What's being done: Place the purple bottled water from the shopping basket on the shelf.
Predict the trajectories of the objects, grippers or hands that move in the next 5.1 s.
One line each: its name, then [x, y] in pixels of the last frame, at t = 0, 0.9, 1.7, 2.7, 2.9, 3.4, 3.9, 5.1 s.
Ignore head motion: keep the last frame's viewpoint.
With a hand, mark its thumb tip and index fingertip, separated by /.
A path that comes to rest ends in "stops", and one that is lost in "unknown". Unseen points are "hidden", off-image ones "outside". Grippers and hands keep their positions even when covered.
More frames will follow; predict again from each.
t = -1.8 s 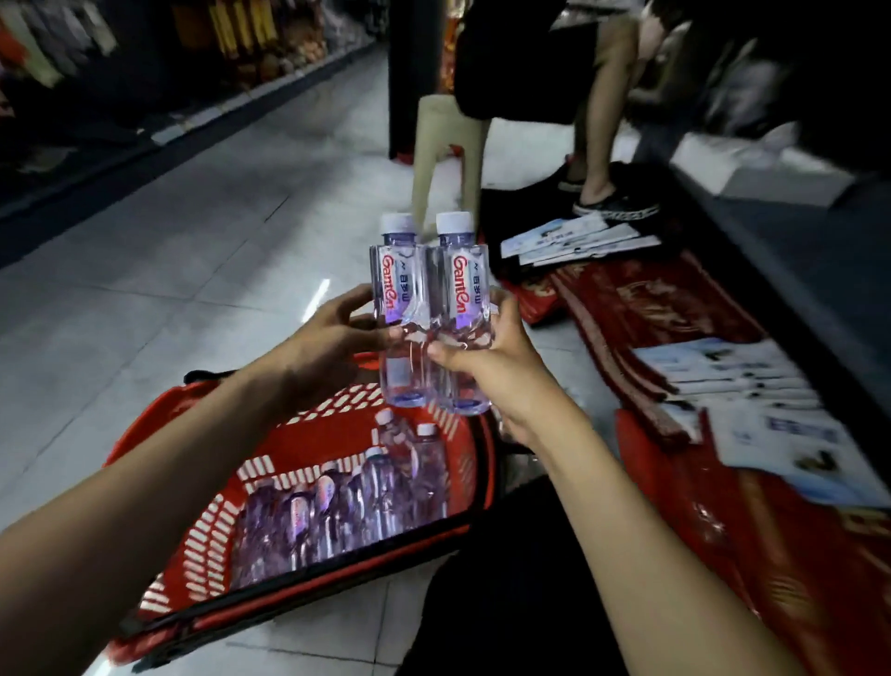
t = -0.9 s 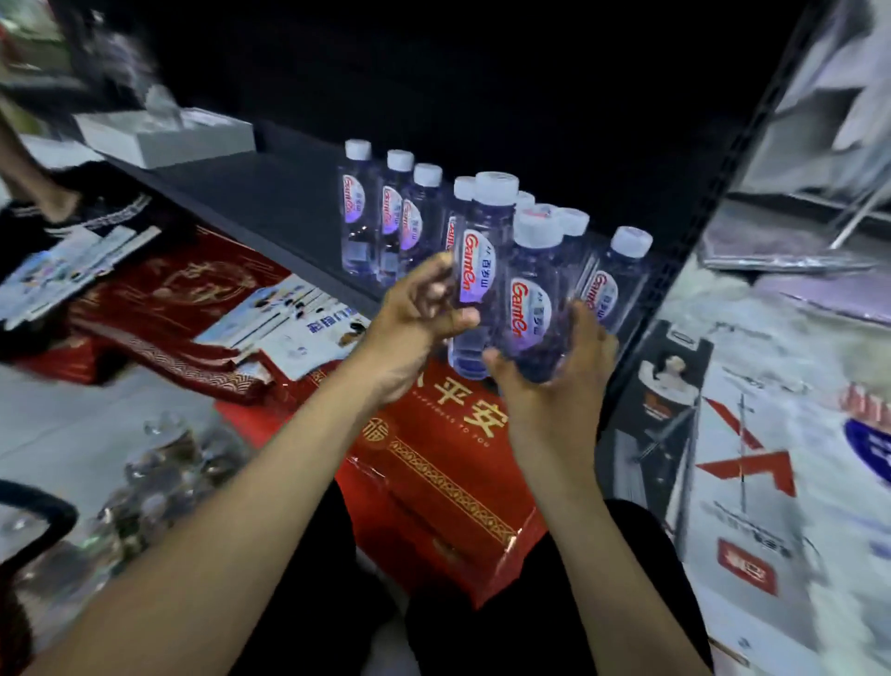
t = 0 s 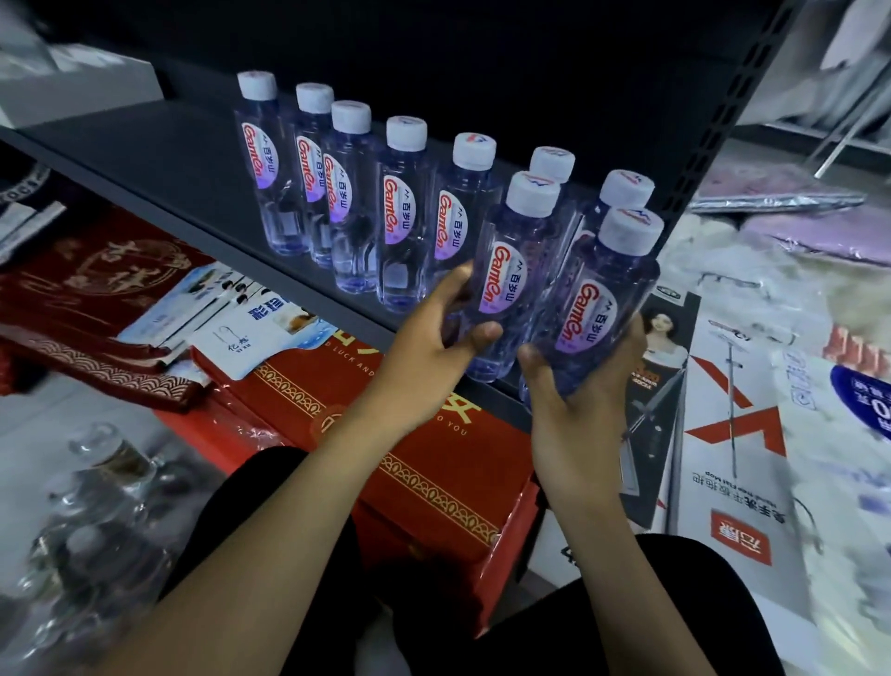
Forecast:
purple water bottle: [592, 309] [587, 288] [576, 292] stops
left hand: [508, 322]/[487, 262] [503, 345]/[476, 288] [251, 338]/[225, 291] outside outside outside outside outside
right hand: [528, 339]/[622, 292] [528, 359]/[600, 307] [354, 353]/[352, 311] outside outside outside outside outside

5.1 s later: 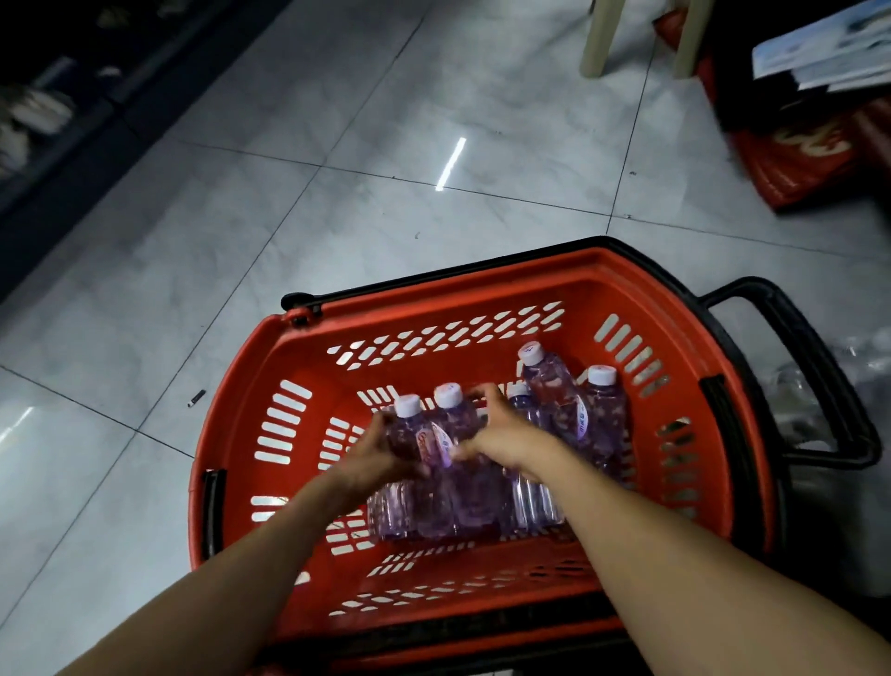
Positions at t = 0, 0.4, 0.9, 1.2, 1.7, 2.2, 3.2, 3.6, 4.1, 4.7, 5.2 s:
purple water bottle: [420, 460] [490, 330] hidden hidden hidden hidden hidden hidden hidden hidden hidden
purple water bottle: [465, 454] [546, 289] hidden hidden hidden hidden hidden hidden hidden hidden hidden
left hand: [424, 476]/[413, 412] [480, 325]/[497, 251] unknown
right hand: [448, 456]/[463, 394] [568, 219]/[539, 202] unknown

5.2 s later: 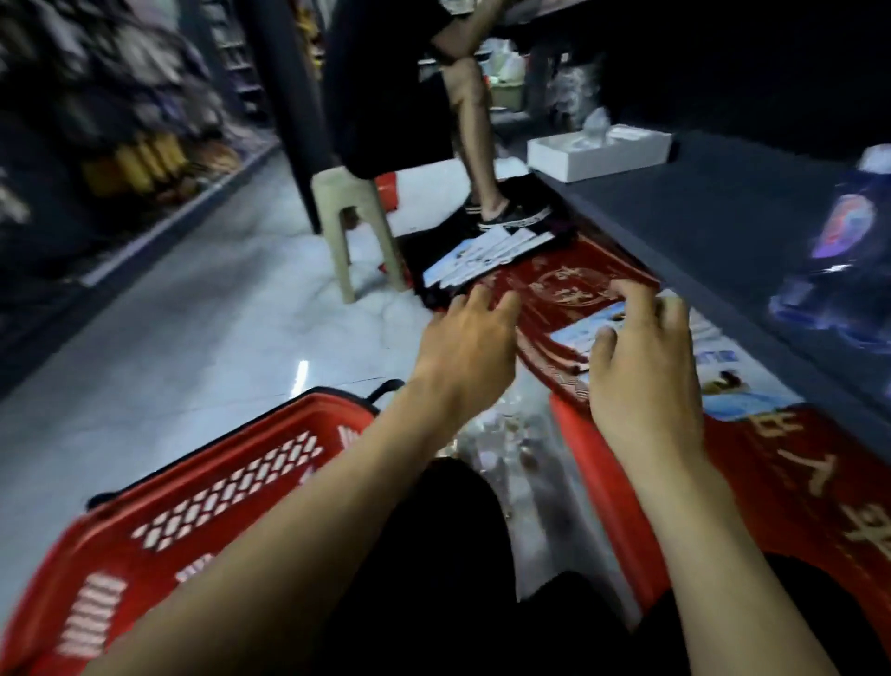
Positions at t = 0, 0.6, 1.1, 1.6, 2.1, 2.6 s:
purple water bottle: hidden [320, 547] [320, 547] [322, 547] [274, 533] [248, 428]
purple water bottle: hidden [350, 502] [350, 502] [335, 519] [308, 504] [327, 383]
left hand: [505, 330]/[510, 299] [265, 456]/[263, 434] [301, 520]/[295, 509] [340, 540]/[311, 531] [281, 539]/[292, 536] [274, 419]/[291, 423]
right hand: [607, 333]/[614, 284] [355, 387]/[346, 370] [328, 475]/[328, 461] [323, 533]/[325, 509] [291, 515]/[310, 481] [306, 349]/[324, 354]

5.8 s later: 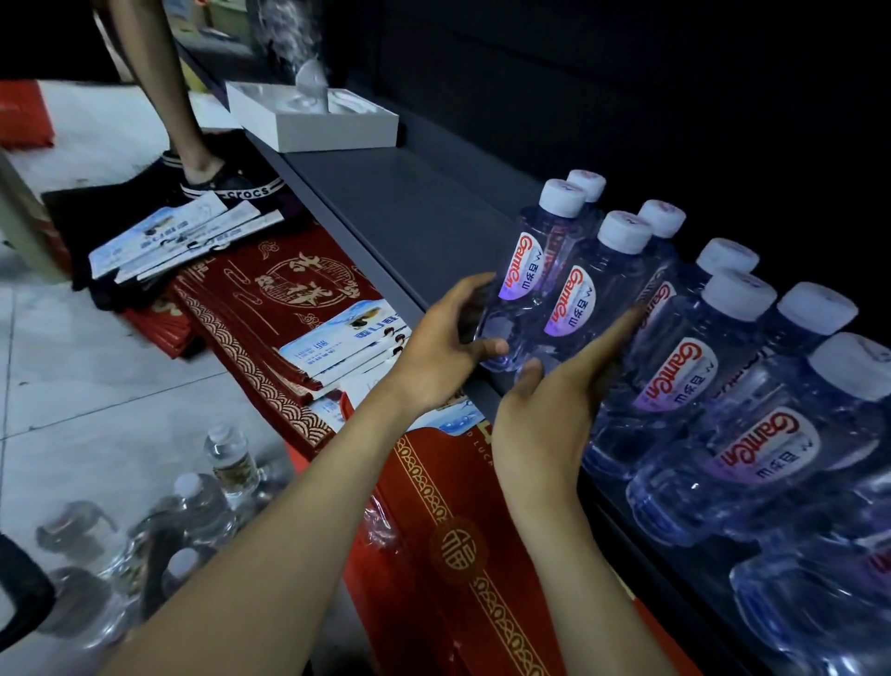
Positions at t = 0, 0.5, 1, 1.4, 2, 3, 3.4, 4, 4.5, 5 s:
purple water bottle: [526, 276] [525, 273] [527, 276] [573, 223] stops
purple water bottle: outside outside outside outside outside outside outside outside [100, 467] [478, 309]
purple water bottle: hidden hidden hidden hidden outside outside outside outside outside [641, 427]
left hand: [497, 346]/[498, 282] [500, 342]/[497, 285] [491, 345]/[493, 284] [196, 387]/[209, 324] outside outside outside outside [61, 637]/[48, 501] [511, 395]/[501, 314]

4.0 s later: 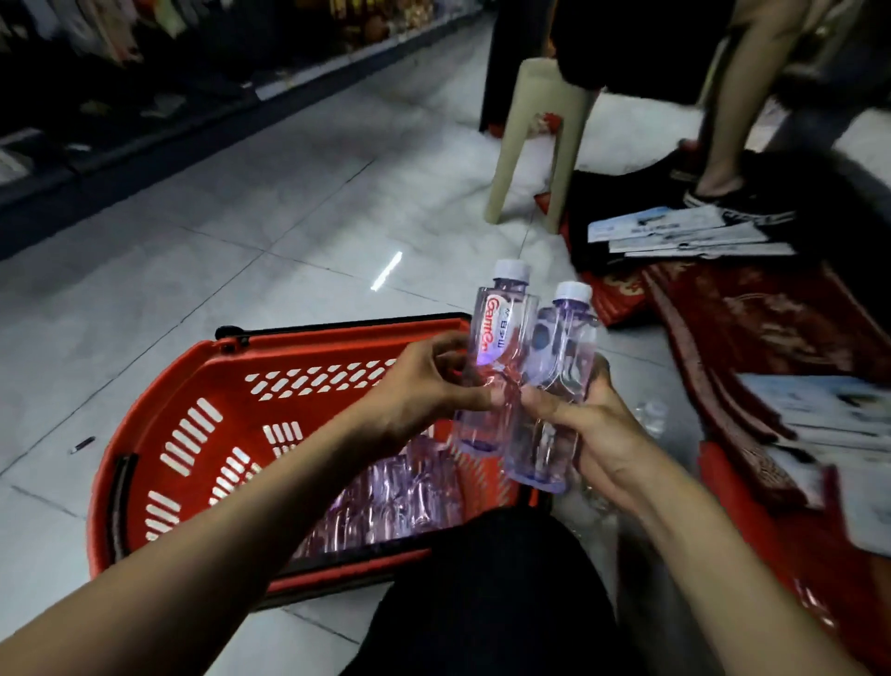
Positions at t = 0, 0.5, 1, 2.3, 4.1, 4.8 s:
purple water bottle: [493, 360] outside outside outside outside hidden
purple water bottle: [553, 387] outside hidden hidden outside hidden
left hand: [497, 406]/[494, 358] outside outside outside outside [521, 336]/[528, 310]
right hand: [510, 402]/[541, 352] outside outside unknown

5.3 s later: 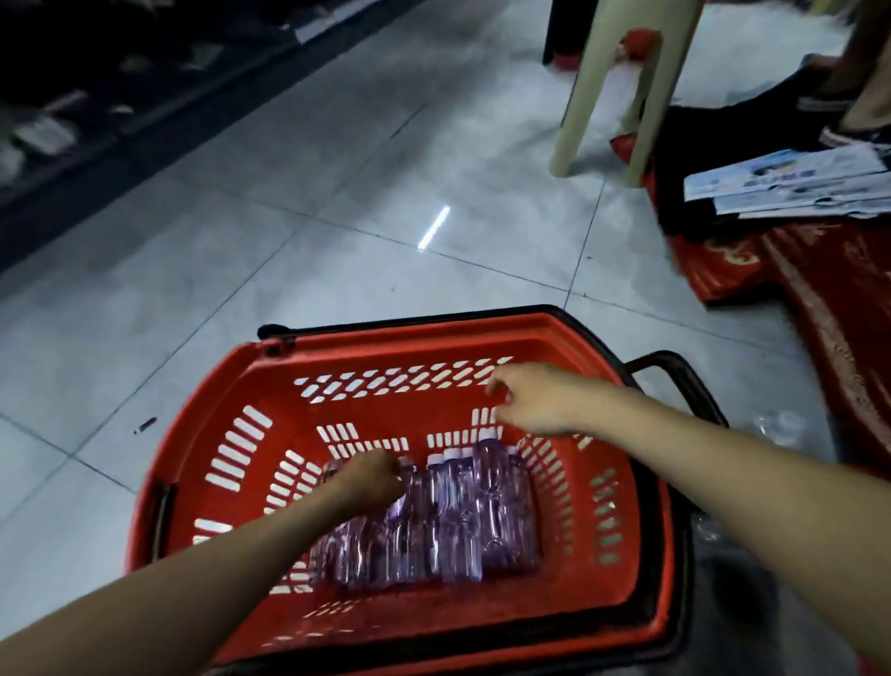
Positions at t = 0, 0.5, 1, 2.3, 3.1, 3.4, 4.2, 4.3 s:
purple water bottle: [457, 516] [459, 511] [464, 513] [752, 357] hidden hidden hidden hidden
purple water bottle: [497, 502] [493, 483] [499, 486] outside hidden hidden hidden hidden
left hand: [405, 476]/[402, 481] [456, 529]/[456, 529] [464, 535]/[456, 528] [726, 415]/[765, 354] unknown
right hand: [499, 407]/[486, 391] [475, 546]/[476, 511] [485, 532]/[507, 472] [800, 489]/[834, 397] unknown

